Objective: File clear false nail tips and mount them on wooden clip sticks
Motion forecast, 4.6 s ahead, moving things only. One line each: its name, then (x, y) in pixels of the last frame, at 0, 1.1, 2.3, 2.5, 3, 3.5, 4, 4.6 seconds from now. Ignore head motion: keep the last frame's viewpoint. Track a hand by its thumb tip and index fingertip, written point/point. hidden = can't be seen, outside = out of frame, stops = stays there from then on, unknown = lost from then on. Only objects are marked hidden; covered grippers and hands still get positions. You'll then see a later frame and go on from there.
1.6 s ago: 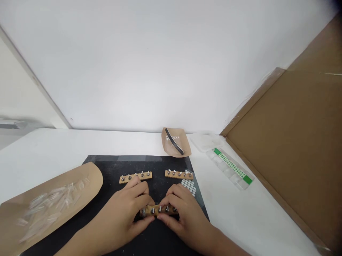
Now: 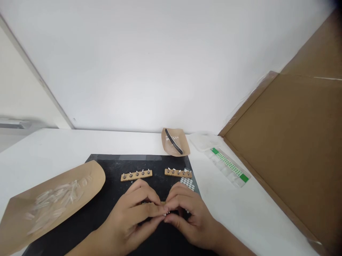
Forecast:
small metal nail stand: (166, 213) (167, 213) (163, 221) (162, 219) (162, 217) (162, 215) (163, 224) (166, 205)
left hand: (158, 211)/(170, 212) (164, 213)/(166, 214) (163, 214)/(162, 225) (162, 209)/(161, 222) (160, 205)/(159, 215) (158, 201)/(158, 209) (151, 186)/(152, 194) (156, 200)/(151, 205)
right hand: (165, 219)/(164, 216) (165, 222)/(166, 216) (168, 222)/(164, 215) (169, 219)/(164, 215) (169, 217)/(165, 214) (169, 215)/(165, 212) (168, 218)/(165, 219) (171, 203)/(166, 205)

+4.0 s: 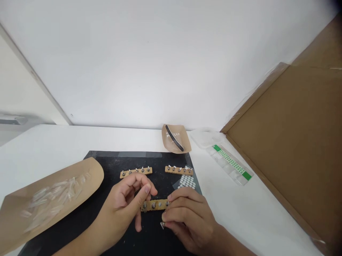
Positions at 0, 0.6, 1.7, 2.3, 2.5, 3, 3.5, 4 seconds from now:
small metal nail stand: (162, 225) (166, 205) (161, 206) stops
left hand: (151, 185)/(151, 193) (156, 199)/(151, 204) (146, 181)/(145, 188) (140, 176)/(139, 191) (143, 181)/(143, 192) (164, 201)/(150, 219) (162, 200)/(150, 224) (142, 196)/(156, 190)
right hand: (168, 219)/(165, 220) (171, 202)/(166, 204) (156, 211)/(160, 207) (161, 207)/(160, 204) (161, 207)/(160, 203) (162, 216)/(162, 209) (166, 211)/(165, 215) (185, 179)/(180, 180)

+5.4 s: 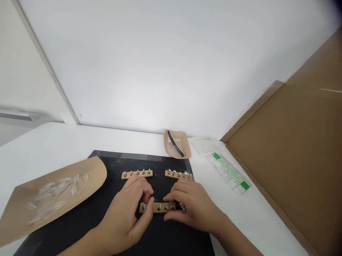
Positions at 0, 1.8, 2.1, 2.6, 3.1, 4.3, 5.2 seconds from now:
small metal nail stand: (166, 206) hidden (166, 214) (166, 210) stops
left hand: (148, 199)/(149, 203) (150, 202)/(153, 204) (157, 212)/(172, 204) (160, 212)/(173, 212) (160, 211)/(171, 210) (160, 214)/(168, 214) (159, 213)/(169, 211)

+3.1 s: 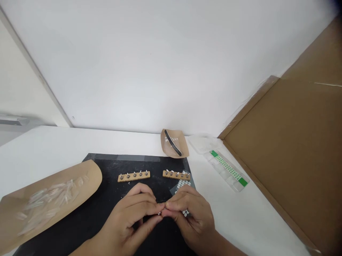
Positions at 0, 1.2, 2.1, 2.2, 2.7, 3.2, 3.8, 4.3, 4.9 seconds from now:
small metal nail stand: (161, 211) (161, 214) (161, 211) (161, 211) (160, 205) (161, 202) (161, 206) (158, 199) (160, 205)
left hand: (157, 214)/(168, 213) (157, 218)/(165, 217) (157, 216)/(167, 214) (157, 216)/(167, 214) (155, 210)/(166, 206) (156, 208)/(165, 202) (157, 208)/(165, 207) (156, 204)/(161, 202) (157, 208)/(164, 207)
right hand: (165, 208)/(168, 211) (167, 208)/(167, 211) (169, 209)/(169, 192) (169, 209)/(167, 192) (171, 206)/(165, 191) (169, 203)/(168, 198) (169, 211)/(163, 198) (181, 186)/(181, 179) (185, 164)/(184, 161)

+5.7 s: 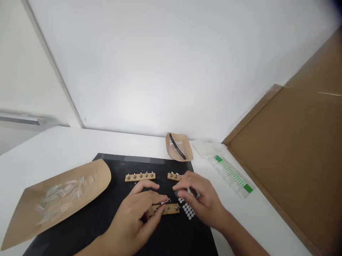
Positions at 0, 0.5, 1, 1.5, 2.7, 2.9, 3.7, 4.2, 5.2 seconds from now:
small metal nail stand: (177, 208) hidden hidden hidden (178, 208) (177, 206) (175, 215) (173, 222) (169, 213)
left hand: (160, 204)/(170, 200) (166, 211)/(173, 213) (165, 218)/(168, 196) (158, 217)/(163, 209) (156, 207)/(158, 212) (156, 207)/(158, 212) (166, 228)/(180, 229) (164, 217)/(176, 217) (166, 212)/(168, 221)
right hand: (178, 189)/(174, 189) (170, 207)/(167, 202) (175, 203)/(171, 199) (172, 205)/(169, 206) (178, 215)/(181, 208) (178, 207)/(180, 207) (167, 235)/(172, 239) (170, 236)/(174, 227) (170, 213)/(167, 214)

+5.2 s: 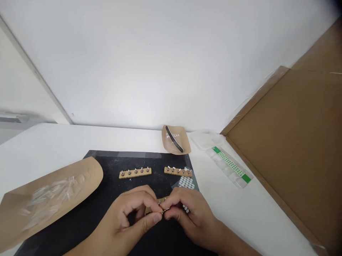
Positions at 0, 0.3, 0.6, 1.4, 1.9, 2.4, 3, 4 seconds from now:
small metal nail stand: (163, 211) (162, 214) (165, 204) (171, 188) (171, 186) (172, 189) (176, 198) (173, 198)
left hand: (159, 212)/(162, 220) (160, 214)/(161, 221) (160, 207)/(156, 220) (156, 210)/(156, 211) (155, 206)/(152, 208) (152, 198)/(143, 204) (151, 190)/(148, 195) (144, 186)/(145, 190)
right hand: (165, 212)/(162, 213) (165, 211)/(162, 213) (168, 204)/(163, 204) (174, 187)/(170, 187) (172, 186)/(170, 185) (171, 189)/(173, 191) (180, 198)/(179, 199) (178, 200)/(177, 200)

